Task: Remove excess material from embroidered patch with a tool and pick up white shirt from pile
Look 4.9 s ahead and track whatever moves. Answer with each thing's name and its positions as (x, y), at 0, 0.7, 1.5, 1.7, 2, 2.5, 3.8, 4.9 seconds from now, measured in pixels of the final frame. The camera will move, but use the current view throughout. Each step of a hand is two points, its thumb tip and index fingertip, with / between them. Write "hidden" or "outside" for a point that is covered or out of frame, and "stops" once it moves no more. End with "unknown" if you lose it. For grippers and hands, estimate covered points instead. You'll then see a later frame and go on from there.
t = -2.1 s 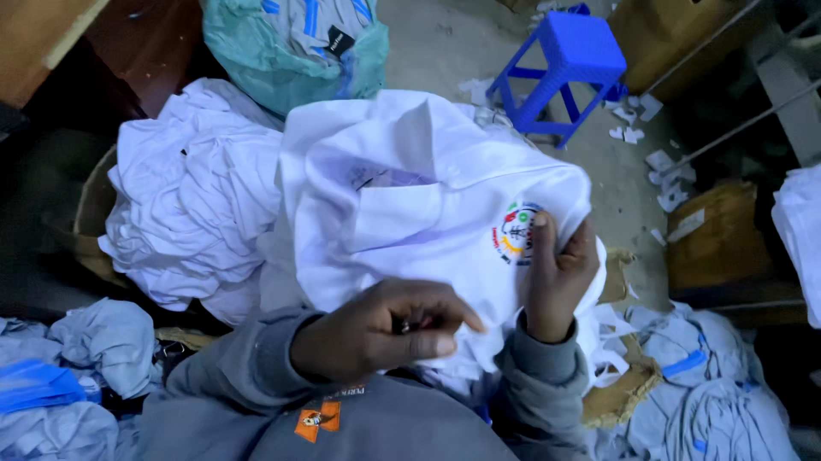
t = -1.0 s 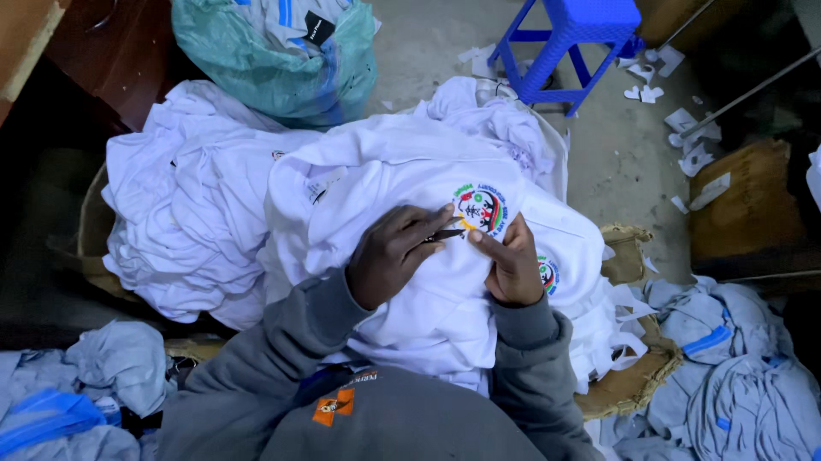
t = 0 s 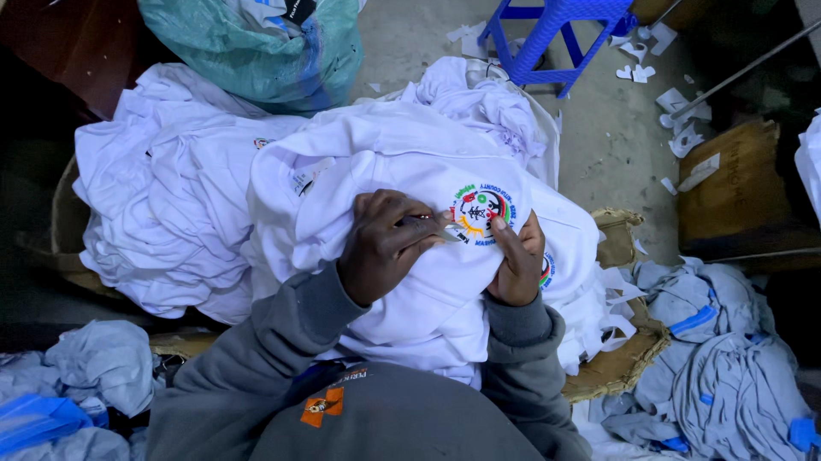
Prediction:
small metal thread snips: (423, 222) (434, 222) (433, 224) (435, 227) (435, 224) (435, 227) (425, 235) (436, 244)
left hand: (444, 239)/(447, 228) (447, 229)/(449, 218) (451, 236)/(456, 220) (455, 239)/(462, 222) (452, 239)/(458, 220) (452, 241)/(458, 223) (440, 247)/(443, 227) (439, 248)/(447, 245)
right hand: (498, 216)/(501, 199) (491, 221)/(494, 210) (493, 227)/(496, 216) (493, 227)/(498, 216) (493, 227)/(496, 218) (494, 227)/(495, 217) (490, 239)/(492, 224) (491, 241)/(493, 224)

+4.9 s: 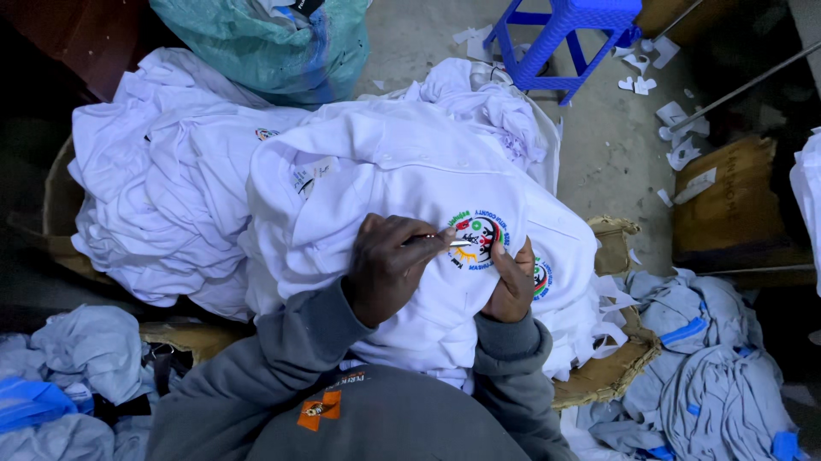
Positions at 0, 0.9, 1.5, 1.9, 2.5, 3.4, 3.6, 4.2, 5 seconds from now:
small metal thread snips: (440, 241) (431, 232) (426, 235) (430, 236) (427, 234) (429, 232) (425, 231) (430, 233) (432, 233)
left hand: (443, 244)/(451, 242) (432, 241)/(440, 224) (431, 246)/(443, 230) (436, 243)/(442, 238) (432, 244)/(444, 227) (435, 238)/(444, 221) (430, 241)/(440, 225) (430, 235)/(438, 236) (433, 237)/(441, 225)
right hand: (495, 240)/(498, 223) (504, 244)/(506, 215) (512, 249)/(506, 216) (509, 248)/(506, 214) stops

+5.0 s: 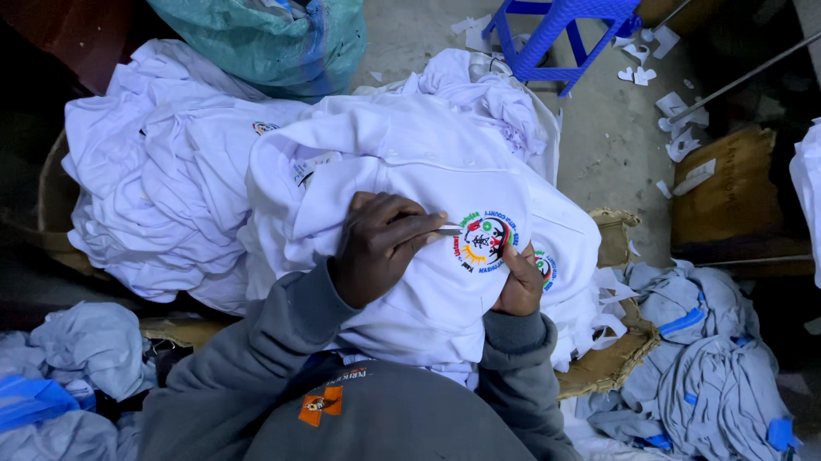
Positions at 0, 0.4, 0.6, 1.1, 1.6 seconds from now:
small metal thread snips: (436, 228) (426, 248) (425, 249) (427, 252) (434, 253)
left hand: (437, 233)/(446, 219) (427, 256)/(440, 238) (428, 258)/(439, 237) (430, 259)/(440, 235) (440, 261)/(450, 239)

